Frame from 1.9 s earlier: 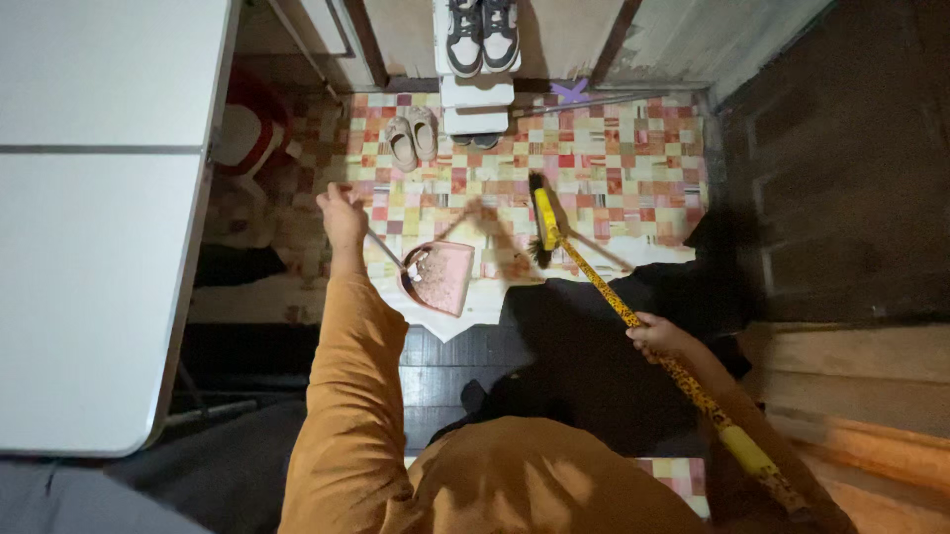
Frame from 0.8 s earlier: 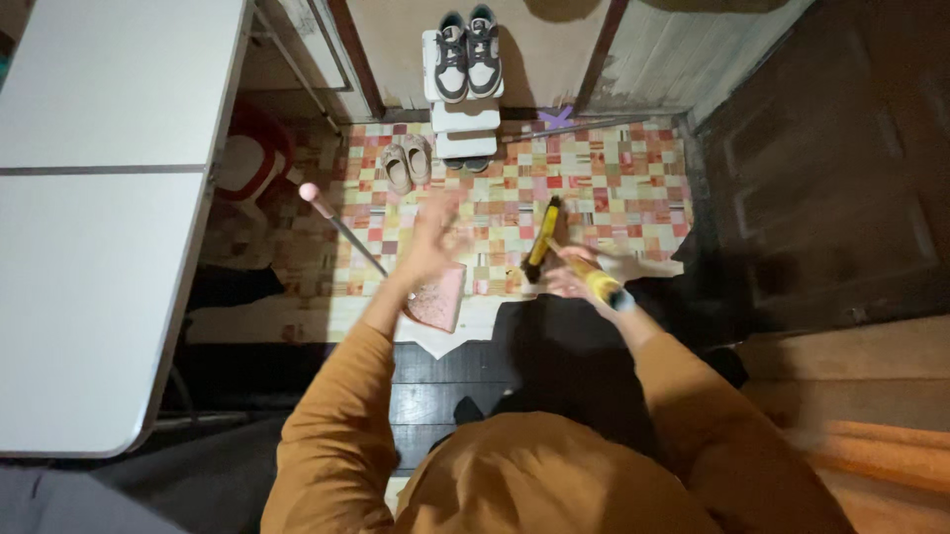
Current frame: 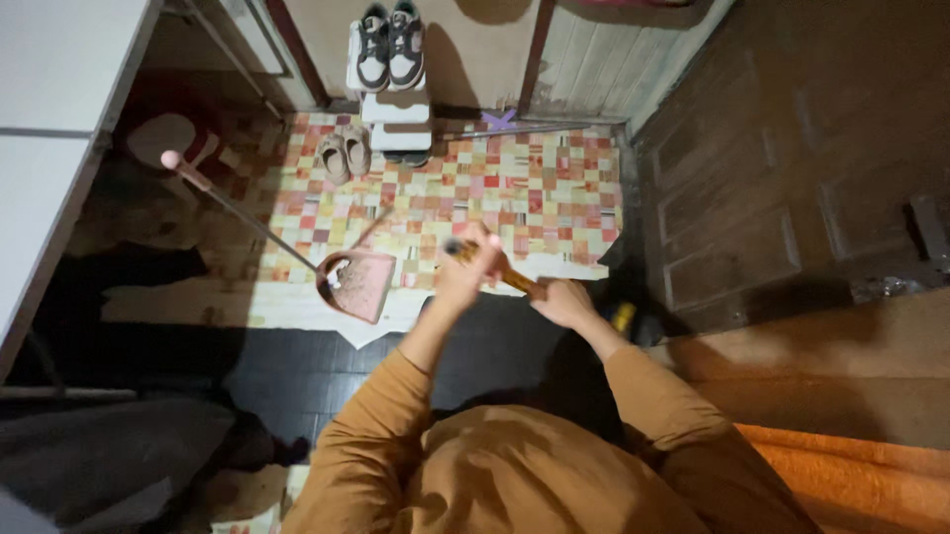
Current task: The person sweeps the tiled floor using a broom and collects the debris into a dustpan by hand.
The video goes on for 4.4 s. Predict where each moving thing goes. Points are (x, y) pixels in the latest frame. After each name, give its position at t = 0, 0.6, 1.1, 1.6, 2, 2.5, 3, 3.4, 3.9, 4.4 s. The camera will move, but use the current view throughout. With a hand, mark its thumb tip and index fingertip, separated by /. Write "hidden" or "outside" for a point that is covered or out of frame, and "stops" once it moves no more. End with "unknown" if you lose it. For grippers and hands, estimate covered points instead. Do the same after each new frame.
yellow broom with spotted handle: (520, 282) (464, 253) (424, 219) (116, 299) (44, 320) (73, 316) (166, 292) (217, 280) (273, 289) (276, 295)
pink long-handled dustpan: (350, 282) (350, 282) (350, 282) (350, 282) (345, 267) (354, 263) (385, 267) (474, 276) (515, 302) (514, 298)
left hand: (500, 243)/(490, 260) (459, 183)/(448, 209) (438, 223)/(429, 217) (18, 295)/(52, 267) outside/(2, 311) (23, 322)/(47, 308) (176, 268)/(178, 269) (239, 276)/(234, 276) (291, 293)/(284, 294) (291, 310)/(293, 304)
right hand: (533, 301)/(538, 293) (463, 272)/(471, 281) (413, 285)/(406, 270) (303, 230)/(283, 218) (227, 164)/(203, 147) (275, 158)/(267, 156) (455, 157)/(456, 142) (549, 191)/(561, 185) (616, 213)/(627, 221) (617, 205)/(629, 195)

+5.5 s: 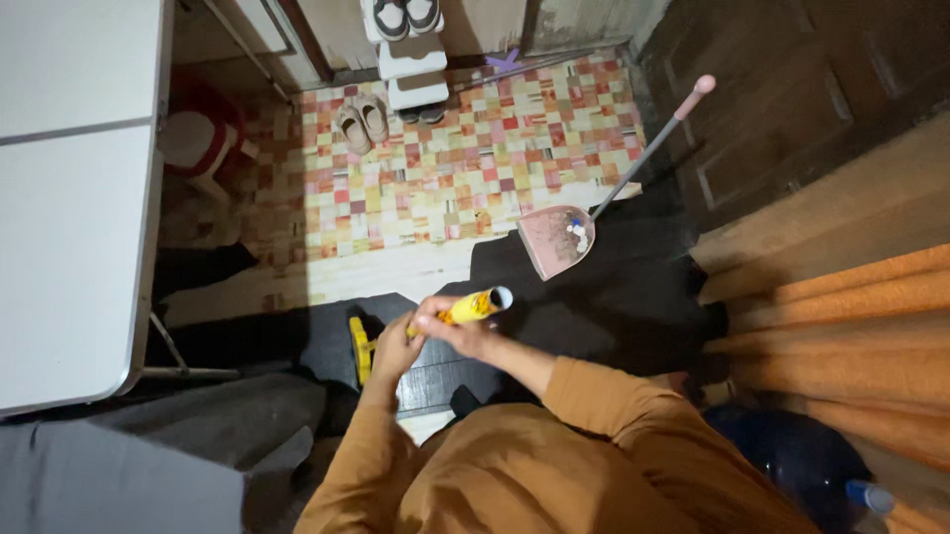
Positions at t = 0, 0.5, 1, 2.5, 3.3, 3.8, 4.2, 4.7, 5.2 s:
yellow broom with spotted handle: (438, 317) (486, 356) (625, 330) (470, 262) (359, 255) (418, 198) (458, 195) (363, 309) (390, 351)
left hand: (425, 331)/(414, 312) (485, 351)/(480, 343) (604, 321)/(600, 314) (477, 273)/(483, 266) (356, 261)/(362, 250) (418, 222)/(419, 207) (466, 231)/(466, 219) (398, 304)/(402, 284) (395, 357)/(392, 341)
right hand: (421, 323)/(422, 331) (505, 351)/(509, 362) (603, 326)/(611, 334) (429, 250)/(414, 248) (370, 241)/(360, 241) (414, 163)/(400, 162) (427, 179)/(415, 181) (322, 331)/(290, 311) (395, 322)/(388, 327)

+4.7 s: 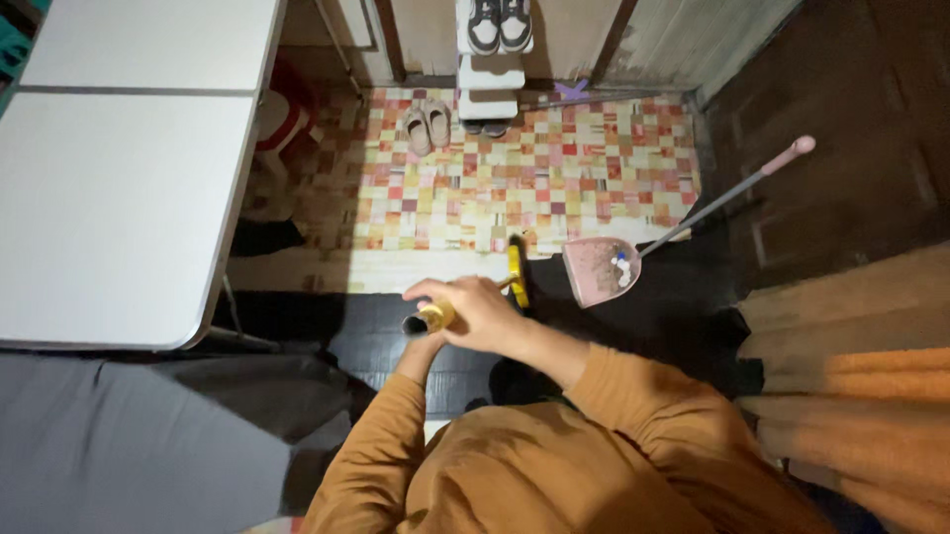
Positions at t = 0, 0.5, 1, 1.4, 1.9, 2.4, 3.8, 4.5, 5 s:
yellow broom with spotted handle: (453, 307) (475, 352) (567, 336) (643, 369) (551, 413) (616, 499) outside outside outside
left hand: (472, 307)/(477, 288) (467, 359)/(465, 342) (555, 344)/(553, 327) (603, 352)/(606, 339) (531, 420)/(525, 404) (572, 486)/(569, 464) outside outside outside
right hand: (433, 322)/(408, 298) (500, 324)/(491, 328) (593, 315)/(586, 325) (641, 382)/(633, 380) (597, 397)/(586, 403) (616, 526)/(608, 529) outside outside outside

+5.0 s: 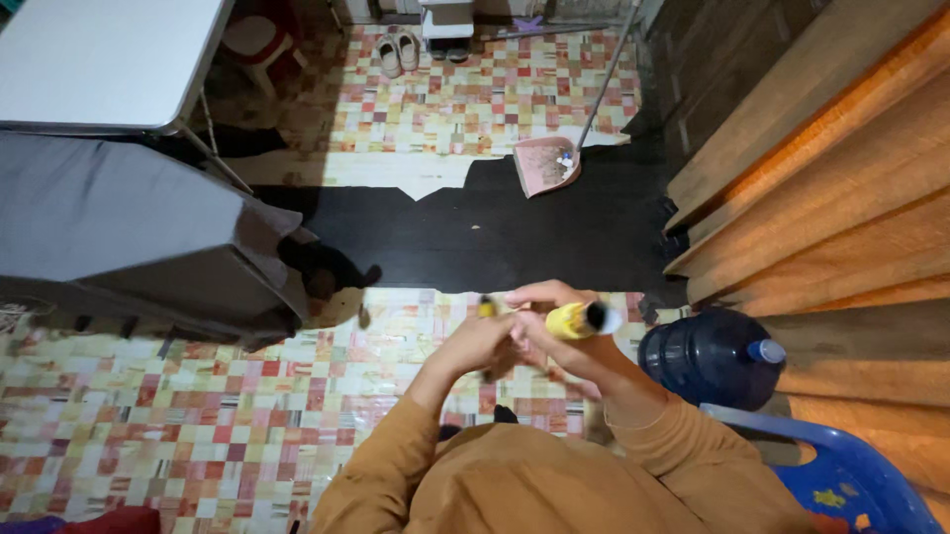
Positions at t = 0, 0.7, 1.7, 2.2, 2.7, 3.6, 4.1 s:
yellow broom with spotted handle: (552, 320) (404, 371) (366, 370) (384, 390) (475, 401) (338, 436) (336, 426)
left hand: (511, 337)/(520, 325) (407, 385)/(417, 359) (380, 370)/(389, 353) (377, 396)/(391, 371) (492, 405)/(499, 392) (360, 433)/(356, 426) (381, 415)/(384, 406)
right hand: (520, 319)/(513, 299) (407, 358)/(398, 367) (309, 376)/(295, 381) (414, 375)/(393, 387) (403, 412)/(408, 407) (364, 439)/(364, 448) (276, 431)/(291, 448)

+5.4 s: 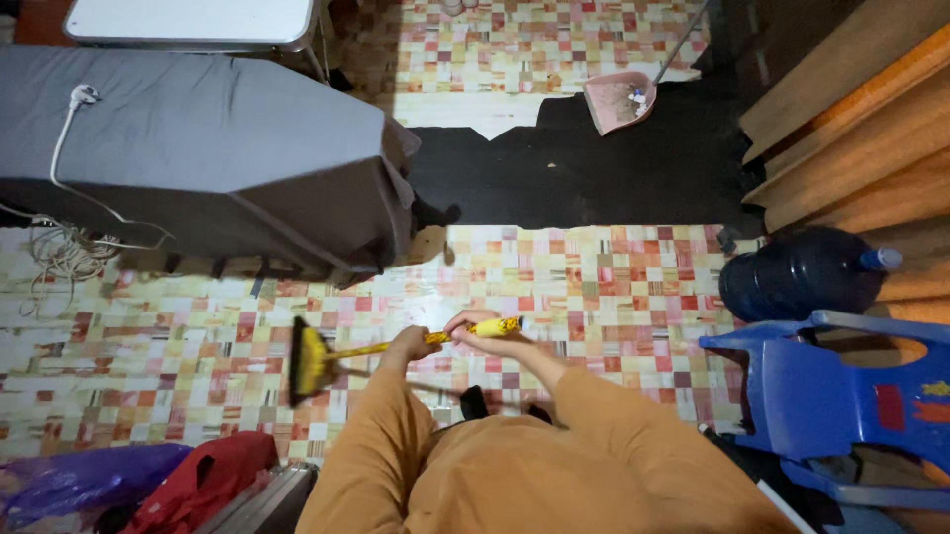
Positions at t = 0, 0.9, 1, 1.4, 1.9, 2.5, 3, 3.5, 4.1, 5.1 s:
yellow broom with spotted handle: (423, 340) (581, 333) (588, 341) (529, 315) (369, 346) (459, 311) (539, 310) (533, 282) (469, 324) (566, 307)
left hand: (448, 346)/(434, 338) (594, 328)/(589, 331) (589, 324)/(584, 333) (527, 331)/(533, 320) (394, 352)/(381, 348) (475, 320)/(478, 311) (535, 302)/(547, 314) (533, 297)/(527, 293) (478, 334)/(463, 322) (552, 314)/(557, 302)
right hand: (456, 334)/(449, 332) (533, 352)/(524, 338) (531, 367)/(507, 355) (498, 322)/(487, 317) (399, 342)/(389, 345) (439, 308)/(428, 313) (488, 340)/(462, 326) (539, 266)/(536, 259) (498, 324)/(491, 320) (512, 327)/(482, 305)

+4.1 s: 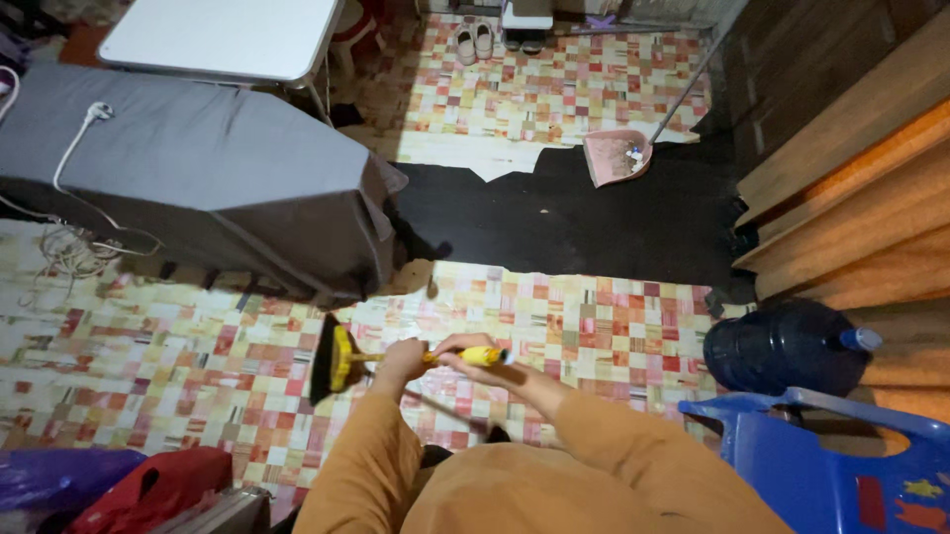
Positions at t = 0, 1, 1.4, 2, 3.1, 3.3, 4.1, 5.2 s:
yellow broom with spotted handle: (423, 357) (514, 352) (399, 322) (335, 347) (524, 343) (518, 353) (344, 386) (526, 358)
left hand: (437, 368)/(425, 354) (506, 357)/(514, 345) (426, 342)/(434, 326) (361, 354)/(361, 342) (539, 343)/(558, 342) (527, 361)/(542, 340) (369, 391)/(360, 378) (532, 377)/(539, 368)
right hand: (442, 362)/(437, 357) (448, 367)/(421, 342) (376, 304)/(370, 297) (347, 358)/(342, 356) (469, 368)/(464, 350) (478, 348)/(472, 338) (362, 395)/(350, 398) (460, 366)/(459, 346)

